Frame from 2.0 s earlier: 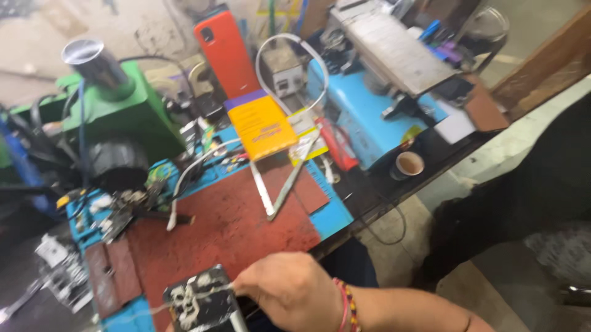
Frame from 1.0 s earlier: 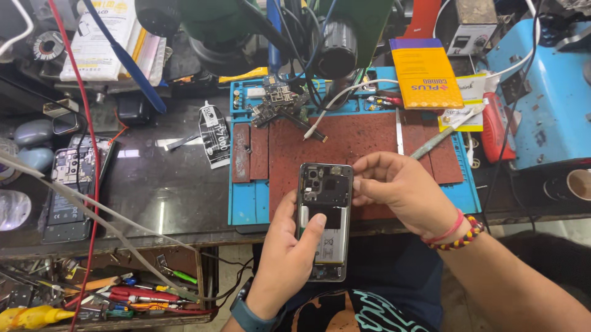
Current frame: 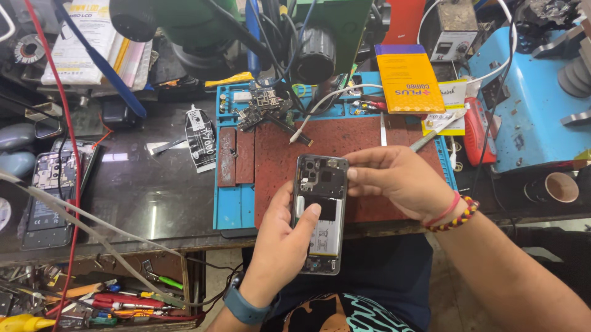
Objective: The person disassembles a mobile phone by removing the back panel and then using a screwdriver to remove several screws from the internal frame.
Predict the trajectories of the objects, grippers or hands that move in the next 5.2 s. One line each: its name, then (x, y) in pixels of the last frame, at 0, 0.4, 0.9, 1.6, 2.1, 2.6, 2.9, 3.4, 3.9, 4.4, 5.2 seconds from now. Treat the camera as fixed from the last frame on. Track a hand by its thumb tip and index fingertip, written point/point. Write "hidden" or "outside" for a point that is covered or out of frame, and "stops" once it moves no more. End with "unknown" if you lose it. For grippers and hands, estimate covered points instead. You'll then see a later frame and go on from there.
opened smartphone: (319, 214) (321, 204) (317, 198) (279, 212) (250, 251) (248, 263) (253, 263) (262, 271) (275, 253) (357, 276) (360, 273)
black SIM tray: hidden hidden hidden hidden hidden hidden hidden (230, 153) (256, 156) stops
small white SIM card: hidden hidden hidden (347, 163) (341, 164) (343, 167) (344, 165) (294, 165) (246, 166) stops
left hand: (317, 207)/(316, 182) (318, 196)/(319, 175) (316, 188)/(315, 161) (274, 201)/(276, 178) (242, 243)/(246, 216) (239, 255)/(242, 227) (245, 256)/(249, 227) (254, 265)/(256, 234) (265, 250)/(265, 220) (293, 252)/(332, 263) (358, 231)/(372, 229)
right hand: (355, 173)/(340, 165) (362, 160)/(345, 154) (358, 154)/(343, 147) (362, 144)/(356, 139) (350, 169)/(345, 161) (346, 172)/(336, 160) (344, 168)/(341, 158) (246, 168)/(248, 162) (278, 170)/(275, 156) (400, 278)/(384, 251) outside

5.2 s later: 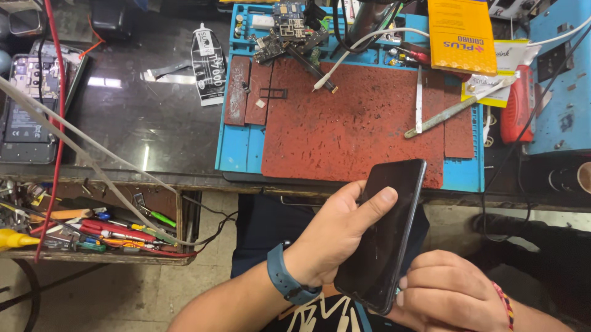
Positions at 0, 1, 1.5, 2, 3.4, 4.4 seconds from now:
opened smartphone: (381, 235) (376, 231) (377, 231) (375, 235) (375, 273) (370, 269)
left hand: (389, 191)/(399, 193) (381, 189)/(387, 188) (380, 189)/(387, 186) (381, 196)/(389, 190) (402, 269)/(400, 250) (355, 216)/(411, 238)
right hand: (390, 301)/(423, 311) (390, 294)/(405, 289) (392, 295)/(406, 289) (408, 297)/(407, 285) (412, 251)/(424, 234) (393, 254)/(412, 220)

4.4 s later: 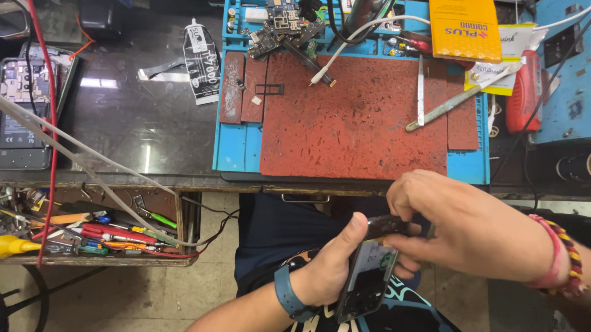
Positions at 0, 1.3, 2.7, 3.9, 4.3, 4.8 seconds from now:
opened smartphone: (371, 267) (372, 274) (360, 273) (381, 259) (374, 253) (379, 258)
left hand: (354, 213)/(414, 234) (360, 232)/(406, 214) (341, 222)/(387, 216) (336, 213)/(405, 254) (341, 226)/(400, 256) (344, 240)/(404, 255)
right hand: (395, 252)/(414, 217) (401, 248)/(424, 239) (379, 255)/(382, 215) (428, 225)/(422, 195) (406, 236)/(431, 219) (408, 241)/(435, 228)

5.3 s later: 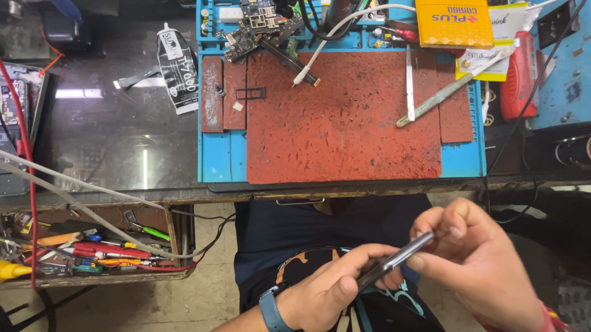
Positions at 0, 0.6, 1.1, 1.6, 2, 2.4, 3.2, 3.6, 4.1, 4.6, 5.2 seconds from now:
opened smartphone: (390, 265) (342, 239) (331, 224) (331, 222) (330, 220) stops
red precision screwdriver: (404, 33) (404, 33) (417, 33) (420, 36) (409, 49) (428, 111) (371, 148) (363, 150) (354, 152) (355, 152) (347, 157)
orange Plus Combo box: (454, 19) (454, 19) (454, 19) outside outside outside stops
silver tweezers: (410, 84) (410, 84) (410, 84) (410, 84) (422, 86) (395, 63) stops
left hand: (344, 275)/(398, 256) (299, 207)/(376, 205) (287, 191)/(361, 191) (289, 189)/(361, 191) (287, 190)/(358, 190) (288, 188)/(358, 189) (287, 189)/(357, 197) (288, 189)/(363, 208) (288, 188)/(361, 204) (288, 188)/(362, 206) (289, 190)/(360, 201)
right hand: (419, 261)/(452, 236) (446, 131)/(444, 113) (439, 50)/(438, 47) (436, 54)/(442, 40) (427, 56)/(436, 53) (419, 108)/(428, 98) (365, 161)/(389, 144) (359, 161)/(360, 151) (365, 158)/(362, 141) (367, 158)/(372, 144) (364, 163)/(356, 142)

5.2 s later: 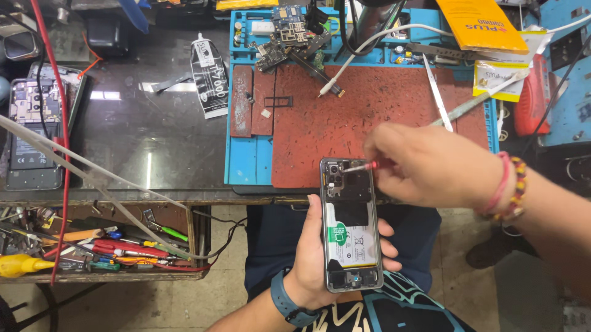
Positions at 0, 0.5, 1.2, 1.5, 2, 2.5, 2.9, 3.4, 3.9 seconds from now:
opened smartphone: (351, 224) (357, 226) (352, 226) (345, 228) (357, 245) (391, 273) (400, 289) (398, 275) (390, 269)
red precision screwdriver: (372, 166) (370, 170) (392, 129) (422, 73) (423, 58) stops
left hand: (308, 196)/(378, 210) (317, 200)/(383, 218) (312, 198)/(378, 206) (303, 202)/(376, 207) (314, 242)/(386, 229) (358, 316)/(399, 253) (366, 331)/(405, 265) (371, 305)/(402, 261) (375, 287)/(402, 259)
right hand: (384, 173)/(378, 153) (371, 177)/(368, 153) (385, 138)/(391, 121) (419, 86)/(419, 64) (385, 206)/(399, 179) (415, 265)/(436, 227) (432, 284)/(470, 252) (419, 299)/(442, 257) (394, 291)/(419, 258)

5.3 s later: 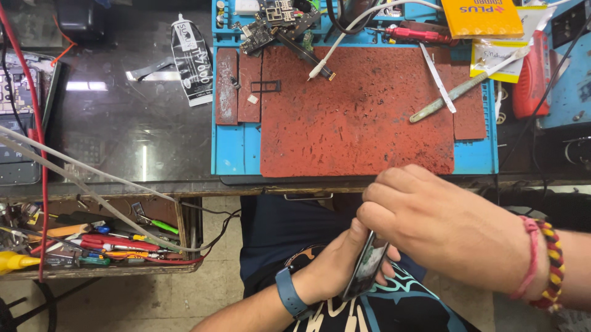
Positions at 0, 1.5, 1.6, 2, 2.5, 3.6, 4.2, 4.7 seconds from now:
opened smartphone: (368, 263) (342, 145) (342, 146) (340, 145) (348, 139) (328, 168) (288, 214) (291, 201)
phone housing frame: hidden (345, 148) (345, 148) (341, 145) (349, 139) (422, 77) (413, 62) (442, 76)
left hand: (354, 219)/(393, 254) (284, 142)/(356, 107) (284, 142)/(356, 107) (285, 139)/(370, 115) (306, 141)/(369, 121) (271, 143)/(352, 131) (295, 219)/(293, 192) (307, 216)/(306, 185)
right hand: (396, 246)/(381, 224) (363, 220)/(395, 153) (364, 220)/(395, 152) (367, 189)/(387, 106) (341, 180)/(366, 90) (425, 119)/(441, 46) (410, 105)/(428, 47) (356, 133)/(380, 43)

